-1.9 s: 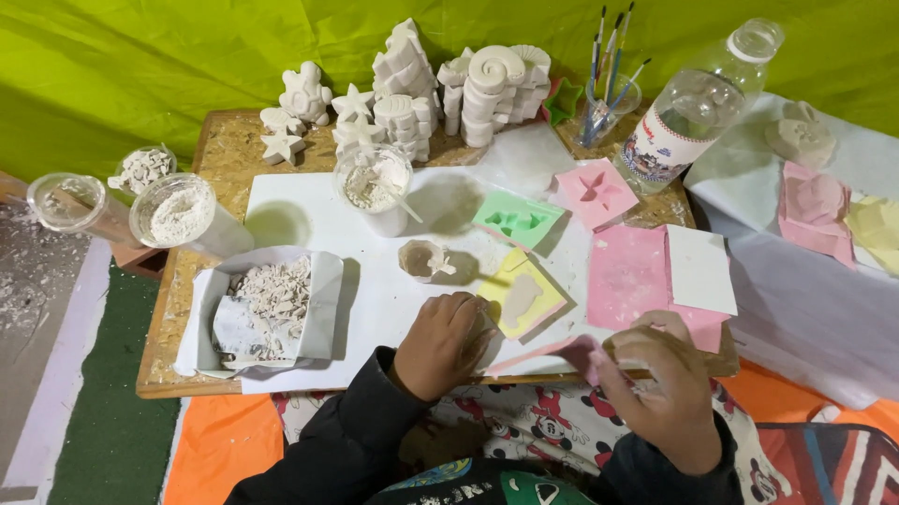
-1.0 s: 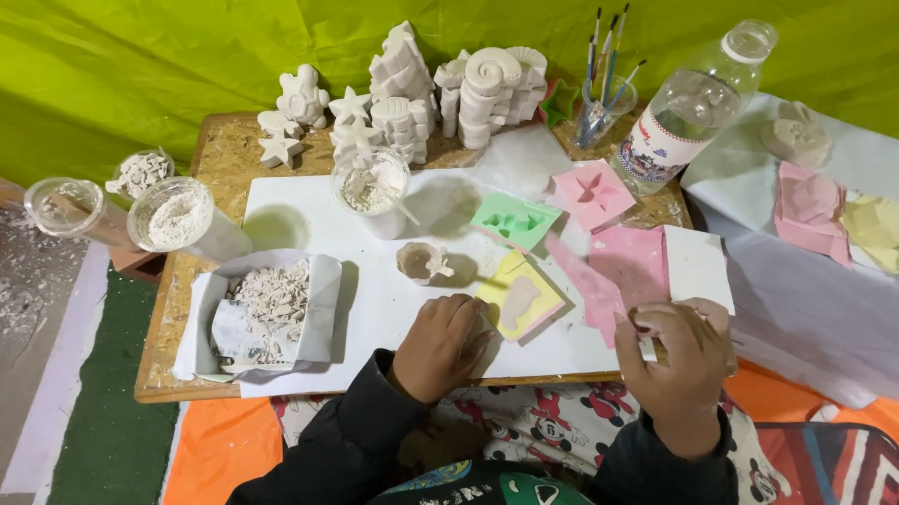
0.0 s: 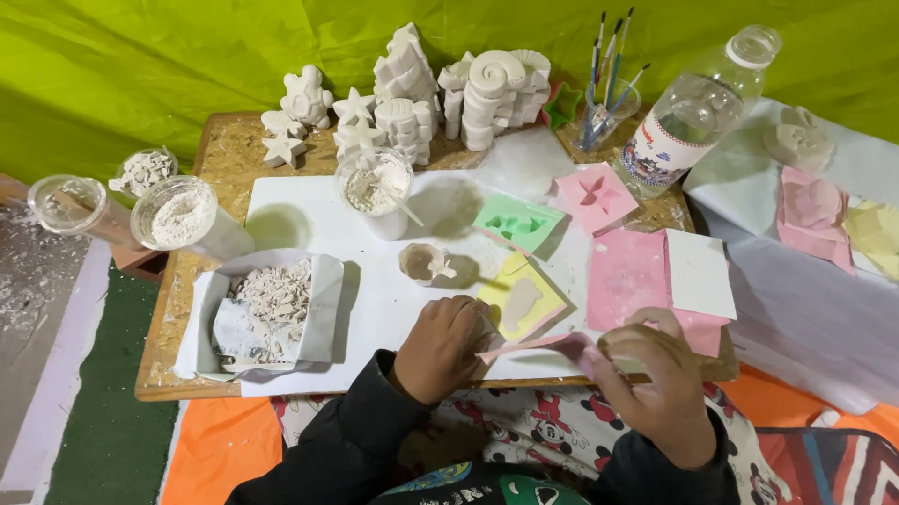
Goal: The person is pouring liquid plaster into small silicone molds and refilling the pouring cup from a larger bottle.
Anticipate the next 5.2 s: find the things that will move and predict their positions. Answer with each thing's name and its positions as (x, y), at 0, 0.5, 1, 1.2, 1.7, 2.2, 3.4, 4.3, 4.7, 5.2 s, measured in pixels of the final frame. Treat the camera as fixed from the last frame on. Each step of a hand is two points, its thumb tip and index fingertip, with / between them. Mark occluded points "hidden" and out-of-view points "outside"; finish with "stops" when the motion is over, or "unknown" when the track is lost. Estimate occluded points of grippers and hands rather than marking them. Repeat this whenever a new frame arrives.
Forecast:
pink paper sheet: (545, 346) (588, 290) (555, 323) (576, 303) (594, 293) (555, 342) (536, 362) (578, 303) (586, 295) (551, 333)
right hand: (588, 355)/(604, 355) (623, 312)/(639, 327) (587, 358)/(603, 361) (613, 319)/(627, 326) (621, 329)/(637, 334) (597, 367)/(614, 372) (579, 371)/(600, 385) (619, 320)/(627, 336) (620, 321)/(636, 334) (578, 369)/(598, 376)

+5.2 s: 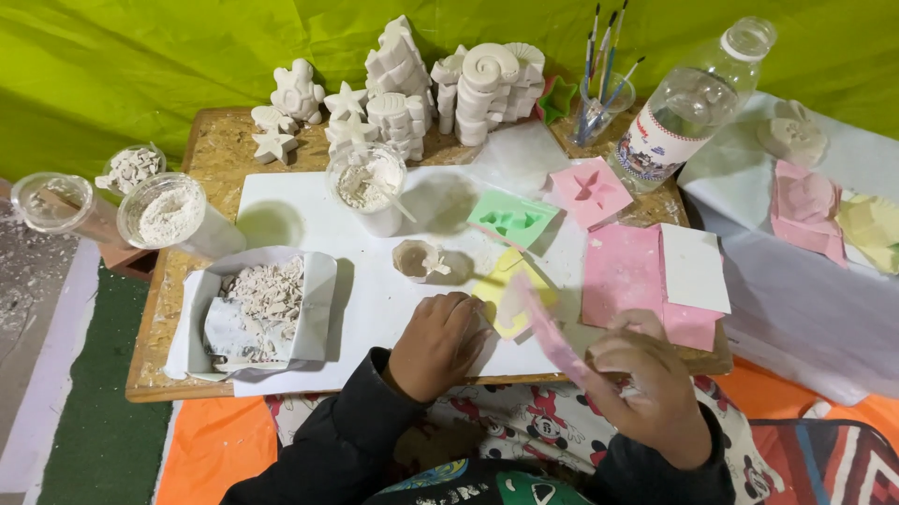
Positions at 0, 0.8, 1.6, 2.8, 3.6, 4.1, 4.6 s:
pink paper sheet: (548, 331) (542, 348) (528, 352) (531, 364) (548, 344) (575, 303) (550, 334)
right hand: (575, 367)/(595, 374) (571, 374)/(593, 381) (572, 374)/(595, 379) (589, 357)/(596, 361) (592, 343)/(606, 349) (612, 325)/(627, 337) (571, 370)/(593, 391)

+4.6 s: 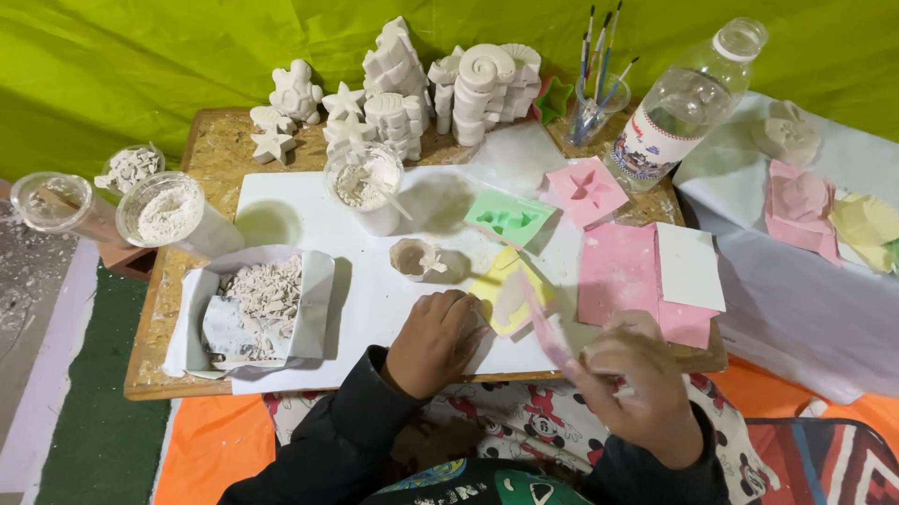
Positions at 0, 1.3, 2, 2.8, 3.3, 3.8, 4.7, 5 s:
pink paper sheet: (546, 331) (527, 358) (569, 318) (542, 308) (533, 355) (555, 311) (561, 320) (563, 301)
right hand: (567, 367)/(589, 388) (573, 373)/(594, 383) (594, 350)/(602, 355) (575, 362)/(593, 376) (564, 366)/(600, 391) (603, 323)/(618, 333) (589, 356)/(599, 357) (599, 330)/(614, 335)

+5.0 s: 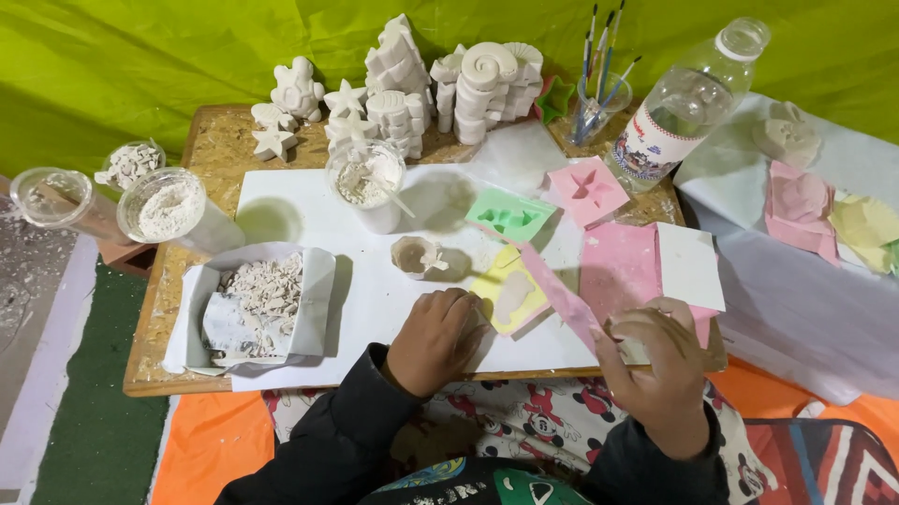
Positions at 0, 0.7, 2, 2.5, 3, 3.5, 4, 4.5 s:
pink paper sheet: (563, 299) (554, 318) (557, 322) (516, 372) (550, 317) (566, 299) (530, 353) (561, 308)
right hand: (600, 329)/(614, 333) (598, 328)/(616, 331) (585, 355)/(599, 355) (570, 374)/(592, 381) (602, 324)/(616, 330) (596, 331)/(612, 334) (573, 371)/(594, 372) (604, 315)/(625, 325)

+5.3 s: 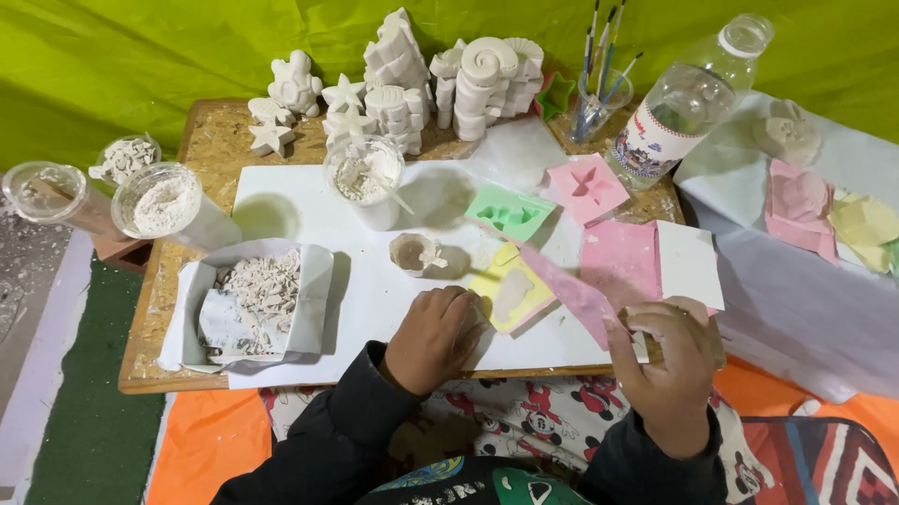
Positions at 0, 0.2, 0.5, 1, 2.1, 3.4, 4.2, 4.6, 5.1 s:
pink paper sheet: (573, 293) (530, 352) (549, 315) (541, 349) (551, 323) (513, 383) (546, 348) (555, 331) (560, 325)
right hand: (612, 313)/(628, 324) (575, 366)/(596, 369) (583, 349)/(601, 351) (582, 367)/(605, 370) (579, 357)/(598, 360) (575, 380)/(595, 376) (592, 345)/(601, 345) (603, 326)/(607, 345) (603, 352)/(619, 345)

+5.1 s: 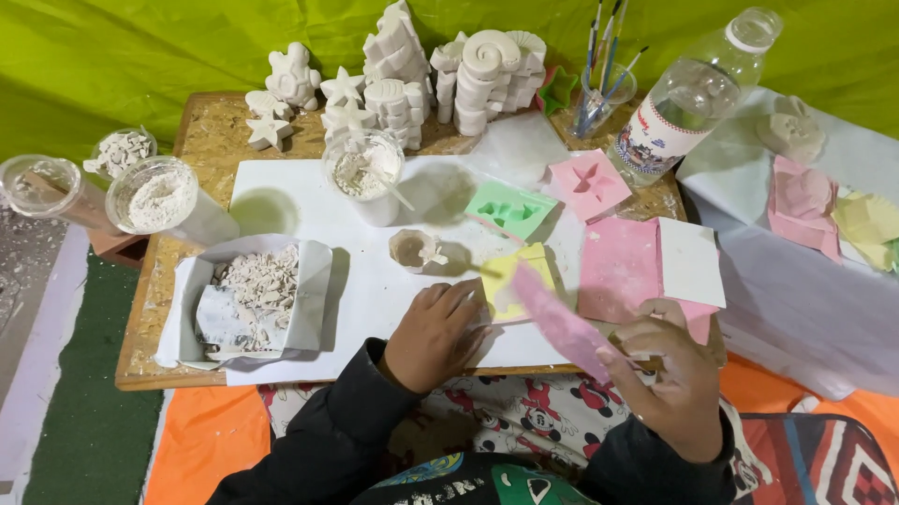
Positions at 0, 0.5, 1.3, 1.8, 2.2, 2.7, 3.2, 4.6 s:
pink paper sheet: (562, 324) (556, 345) (560, 332) (572, 333) (556, 346) (526, 394) (582, 292) (582, 321)
left hand: (493, 326)/(483, 308) (493, 326)/(484, 310) (494, 326)/(484, 313) (486, 324)/(483, 309) (493, 326)/(483, 308) (491, 326)/(483, 310) (494, 327)/(483, 312) (491, 327)/(480, 284)
right hand: (606, 351)/(622, 344) (603, 339)/(614, 341) (615, 331)/(622, 340) (590, 364)/(607, 370) (580, 371)/(598, 382) (583, 371)/(594, 380) (621, 312)/(637, 320) (625, 338)/(648, 339)

